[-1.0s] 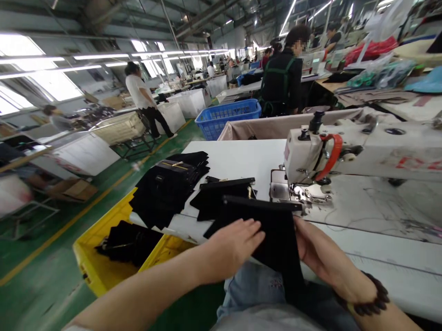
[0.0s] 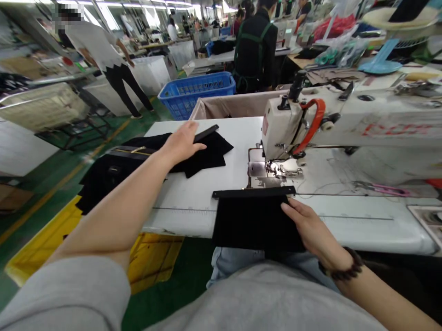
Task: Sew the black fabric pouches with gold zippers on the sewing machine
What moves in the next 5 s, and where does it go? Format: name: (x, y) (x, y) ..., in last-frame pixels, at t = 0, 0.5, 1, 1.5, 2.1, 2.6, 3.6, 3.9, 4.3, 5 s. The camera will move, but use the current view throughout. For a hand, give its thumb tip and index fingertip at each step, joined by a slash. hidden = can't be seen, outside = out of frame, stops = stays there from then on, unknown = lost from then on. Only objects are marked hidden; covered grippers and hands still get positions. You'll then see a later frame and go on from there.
black fabric pouch with gold zipper: (257, 220) (241, 205) (242, 205) (242, 206) (232, 197) (225, 192) (246, 216) (253, 225) (234, 223) (209, 166)
left hand: (207, 149)/(202, 131) (252, 184)/(253, 183) (238, 177)/(237, 179) (215, 197)/(212, 192) (210, 193)/(213, 181) (220, 200)/(224, 189) (223, 217)/(227, 198) (232, 215)/(237, 210) (225, 199)/(236, 192) (205, 132)/(206, 139)
right hand: (279, 204)/(272, 199) (274, 207)/(271, 201) (276, 208)/(276, 200) (273, 207)/(275, 202) (238, 225)/(232, 207) (255, 214)/(228, 203) (255, 209)/(251, 191) (241, 196)/(232, 183) (245, 196)/(234, 188) (259, 187)/(259, 169)

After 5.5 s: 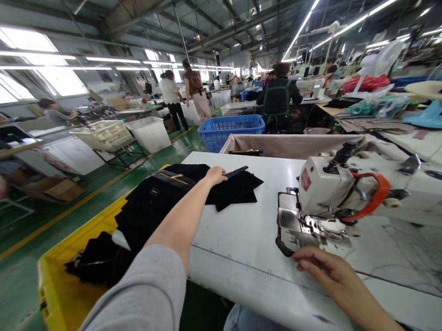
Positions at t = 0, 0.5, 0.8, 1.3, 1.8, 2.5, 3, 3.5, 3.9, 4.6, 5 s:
black fabric pouch with gold zipper: (233, 188) (231, 190) (225, 234) (215, 264) (224, 265) (243, 250) (260, 242) (242, 248) (231, 242) (223, 287) (219, 296)
left hand: (232, 170)/(229, 169) (222, 177)/(223, 174) (213, 202)/(217, 194) (210, 219)/(220, 205) (217, 228)/(228, 213) (227, 219)/(228, 207) (234, 236)/(233, 206) (239, 231)/(241, 205) (227, 223)/(230, 206) (230, 209)/(221, 220) (229, 211)/(215, 226)
right hand: (299, 260)/(293, 262) (291, 237)/(287, 223) (269, 240)/(269, 238) (272, 264)/(267, 243) (278, 271)/(278, 263) (257, 275)/(262, 258) (278, 254)/(290, 234) (246, 268)/(252, 244) (258, 261)/(253, 254) (281, 241)/(272, 221) (271, 245)/(266, 218)

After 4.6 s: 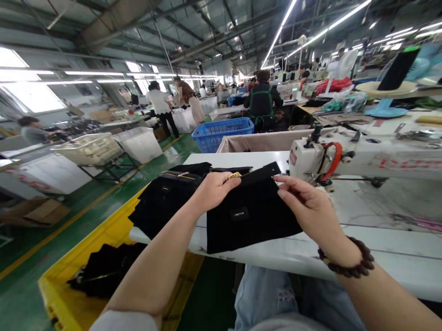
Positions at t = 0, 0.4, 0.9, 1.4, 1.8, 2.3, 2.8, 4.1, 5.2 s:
black fabric pouch with gold zipper: (249, 210) (247, 216) (259, 247) (267, 239) (273, 232) (283, 224) (278, 227) (242, 136) hidden
black fabric pouch with gold zipper: (230, 171) (230, 171) (230, 171) (230, 171) (230, 171) (230, 171) (230, 171) (230, 171) (268, 216)
left hand: (241, 178)/(234, 190) (240, 180)/(230, 195) (249, 216)/(243, 226) (261, 216)/(252, 223) (265, 208)/(256, 216) (246, 210)/(251, 201) (245, 212)/(245, 205) (229, 149)/(228, 145) (253, 201)/(250, 202)
right hand: (279, 190)/(272, 181) (274, 195)/(268, 181) (280, 221)/(274, 213) (283, 212)/(284, 213) (290, 208)/(291, 210) (302, 204)/(303, 201) (299, 207)/(299, 204) (283, 211)/(276, 209) (289, 218)/(292, 228)

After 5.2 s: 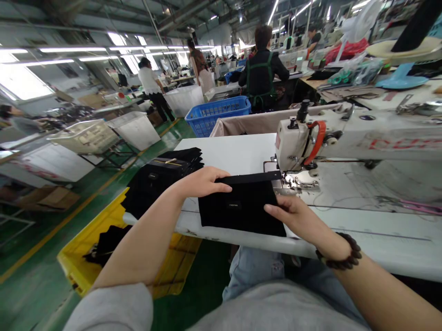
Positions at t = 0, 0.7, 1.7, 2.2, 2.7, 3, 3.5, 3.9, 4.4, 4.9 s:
black fabric pouch with gold zipper: (240, 204) (250, 198) (241, 213) (238, 209) (254, 213) stops
left hand: (231, 188)/(230, 189) (244, 182)/(238, 192) (245, 194)/(245, 193) (249, 190)/(250, 186) (260, 192)/(262, 189) (260, 187)/(264, 184) (266, 187)/(267, 184) (268, 188)/(267, 186) (276, 187)/(274, 191) (273, 188)/(272, 191)
right hand: (265, 205)/(268, 215) (274, 209)/(275, 202) (266, 242)/(256, 225) unknown

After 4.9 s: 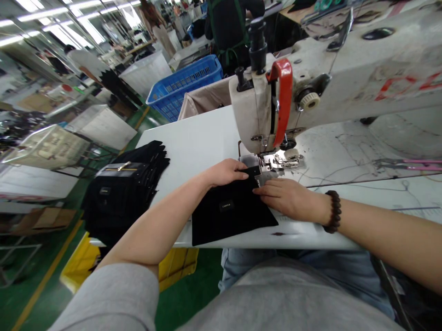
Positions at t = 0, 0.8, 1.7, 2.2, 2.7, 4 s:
black fabric pouch with gold zipper: (230, 207) (233, 207) (243, 183) (242, 185) (242, 184) (230, 185)
left hand: (248, 178)/(249, 179) (248, 175)/(249, 177) (258, 153)/(261, 149) (255, 156)/(262, 153) unknown
right hand: (263, 198)/(262, 203) (264, 196)/(263, 201) (269, 183)/(268, 186) (269, 185)/(267, 189) (270, 182)/(264, 185) (263, 182)/(256, 181)

